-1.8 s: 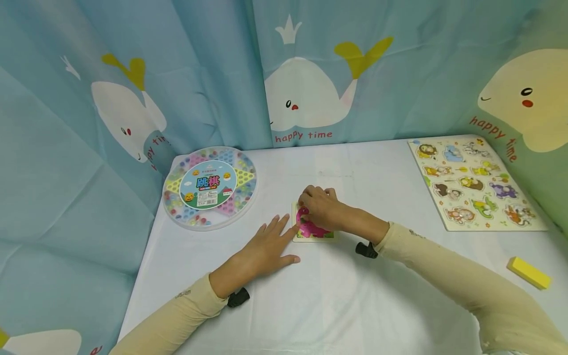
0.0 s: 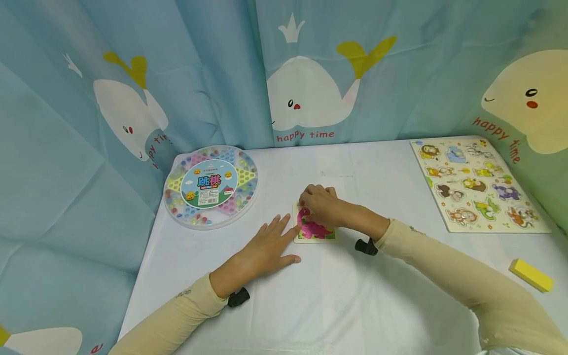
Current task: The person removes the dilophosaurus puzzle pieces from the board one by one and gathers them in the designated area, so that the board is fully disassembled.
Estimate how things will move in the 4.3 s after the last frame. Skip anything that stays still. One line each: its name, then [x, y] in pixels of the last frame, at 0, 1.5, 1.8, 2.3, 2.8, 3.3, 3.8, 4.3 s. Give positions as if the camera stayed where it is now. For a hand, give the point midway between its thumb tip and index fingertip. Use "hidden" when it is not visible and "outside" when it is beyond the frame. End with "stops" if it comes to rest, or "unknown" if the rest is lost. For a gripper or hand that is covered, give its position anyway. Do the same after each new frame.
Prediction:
pink dinosaur head puzzle piece: [304, 211] [346, 194] [361, 197] stops
right hand: [313, 215] [356, 191] [371, 192] [369, 193] [357, 187] [326, 215] stops

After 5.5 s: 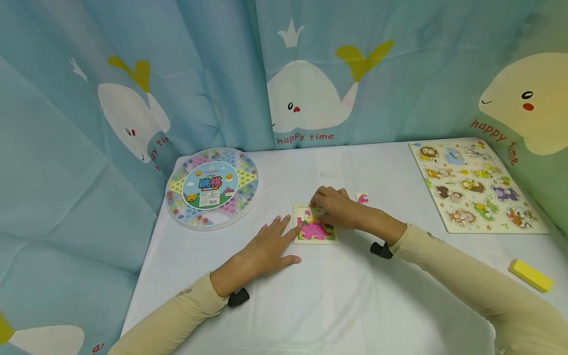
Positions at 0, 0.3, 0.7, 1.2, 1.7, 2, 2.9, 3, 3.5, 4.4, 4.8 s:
mostly white puzzle piece with pink tab: [312, 212] [312, 212] [313, 211] [312, 211] [334, 194] [373, 189] [384, 197] stops
right hand: [324, 215] [324, 214] [324, 213] [324, 211] [349, 193] [387, 186] [384, 192] [375, 194] [338, 214] stops

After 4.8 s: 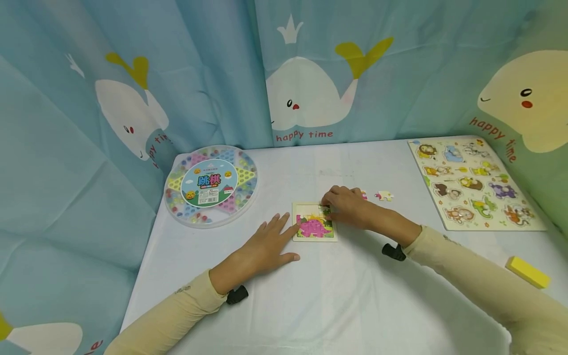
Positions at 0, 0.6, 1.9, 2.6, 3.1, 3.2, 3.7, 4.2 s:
white and dark green corner puzzle piece: [326, 209] [325, 209] [324, 208] [406, 192] stops
right hand: [335, 213] [334, 215] [336, 209] [415, 187] [416, 192] [416, 191] [362, 194] [317, 222]

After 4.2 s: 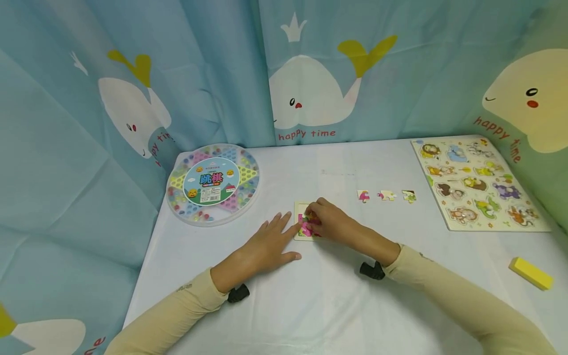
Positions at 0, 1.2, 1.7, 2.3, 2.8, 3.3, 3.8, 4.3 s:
pink and green dinosaur neck puzzle piece: [304, 220] [329, 201] [370, 204] [366, 210] stops
right hand: [319, 222] [344, 202] [384, 202] [379, 209] [360, 205] [325, 220] stops

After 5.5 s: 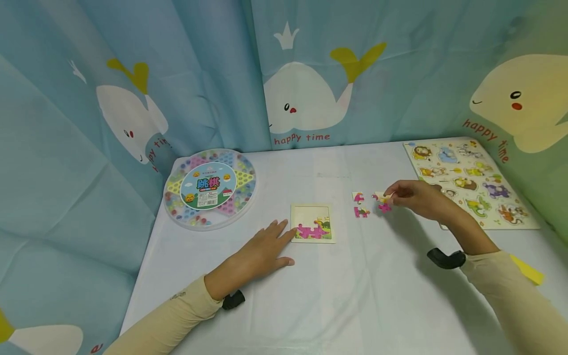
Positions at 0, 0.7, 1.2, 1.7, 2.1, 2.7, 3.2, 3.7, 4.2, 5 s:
green and orange edge puzzle piece: [324, 223] [324, 223] [324, 223] [324, 223] [325, 223] [323, 221] [325, 221] [377, 194] [410, 212] [405, 212]
right hand: [398, 199] [395, 208] [387, 204] [341, 219] [336, 225] [335, 223] [340, 219] [392, 193] [426, 209] [420, 208]

